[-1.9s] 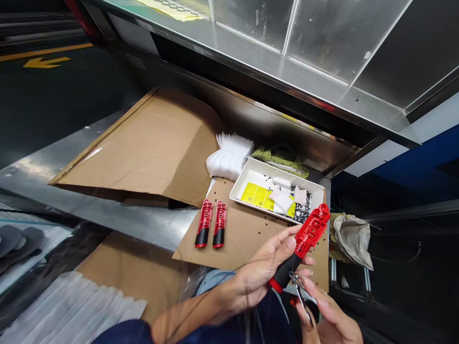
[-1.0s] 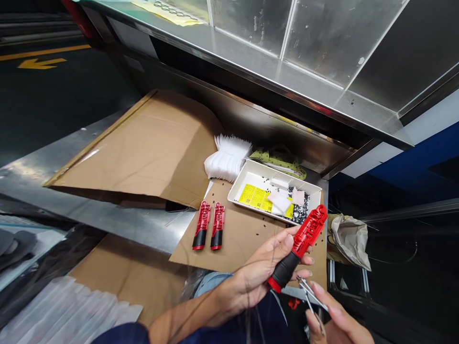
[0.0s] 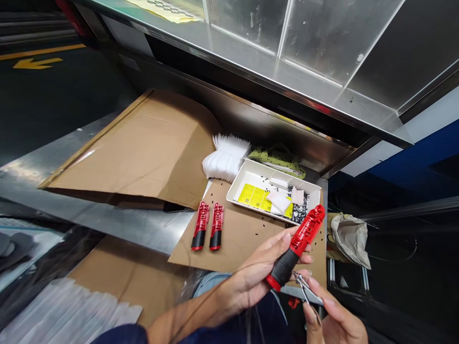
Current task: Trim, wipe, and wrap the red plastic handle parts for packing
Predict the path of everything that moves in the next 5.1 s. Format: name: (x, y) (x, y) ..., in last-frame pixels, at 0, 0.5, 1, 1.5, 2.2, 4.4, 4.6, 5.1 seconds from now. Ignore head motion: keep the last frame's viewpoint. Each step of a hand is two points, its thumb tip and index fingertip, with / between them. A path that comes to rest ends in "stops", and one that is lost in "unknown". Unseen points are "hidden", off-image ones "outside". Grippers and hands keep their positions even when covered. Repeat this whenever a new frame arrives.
red and black plastic handle: (296, 247) (298, 248) (297, 246) (290, 240) (243, 211) (278, 229) stops
metal nippers: (300, 292) (300, 291) (306, 291) (361, 291) (282, 251) stops
white wiping sponge: (278, 201) (278, 201) (278, 201) (278, 201) (278, 201) (311, 209) (290, 227) (277, 239)
left hand: (296, 233)/(307, 234) (299, 234)/(309, 231) (297, 232)/(306, 233) (284, 225)/(303, 235) (240, 206)/(249, 208) (272, 220)/(281, 241) unknown

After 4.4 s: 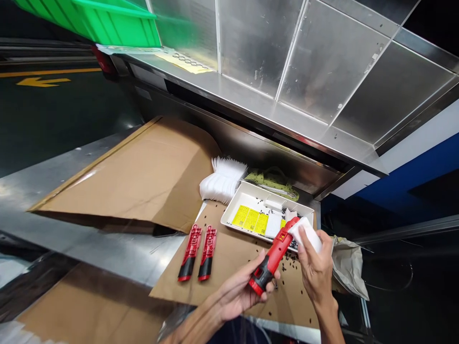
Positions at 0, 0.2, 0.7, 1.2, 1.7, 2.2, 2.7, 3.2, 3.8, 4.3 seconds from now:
white wiping sponge: (305, 235) (285, 254) (273, 267) (291, 253) (309, 240) (301, 247) (314, 239) (290, 258) (279, 265) (313, 267)
right hand: (295, 256)/(292, 236) (289, 265)/(281, 246) (288, 262)/(281, 243) (297, 264)/(290, 245) (298, 263)/(291, 245) (299, 262)/(294, 242) (310, 254)/(307, 236) (299, 259)/(298, 240) (294, 266)/(288, 246) (318, 282)/(309, 267)

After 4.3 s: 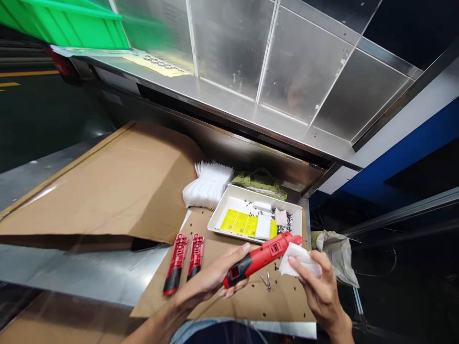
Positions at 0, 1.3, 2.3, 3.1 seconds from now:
white wiping sponge: (299, 261) (303, 232) (277, 253) (288, 231)
left hand: (252, 244)/(266, 251) (261, 248)/(270, 249) (262, 247)/(264, 267) (263, 243)/(269, 246)
right hand: (305, 275)/(294, 262) (298, 247)/(296, 231) (285, 256)/(281, 238) (284, 249)/(282, 232)

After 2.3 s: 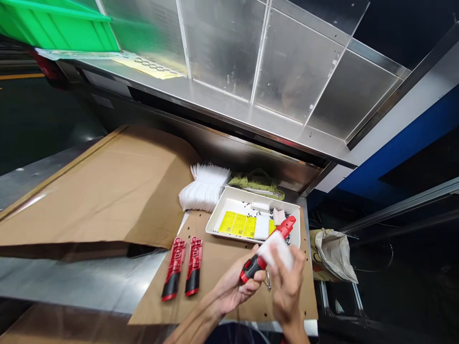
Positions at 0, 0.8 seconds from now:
white wiping sponge: (276, 250) (287, 228)
left hand: (262, 245)/(265, 265) (262, 241)/(269, 244)

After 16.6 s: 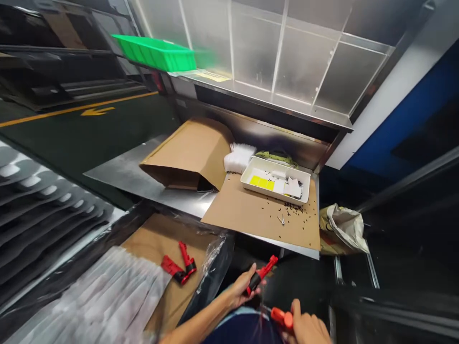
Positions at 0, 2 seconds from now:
orange air blow gun: (281, 316) (286, 294)
right hand: (297, 325)/(295, 299) (297, 310)/(294, 295)

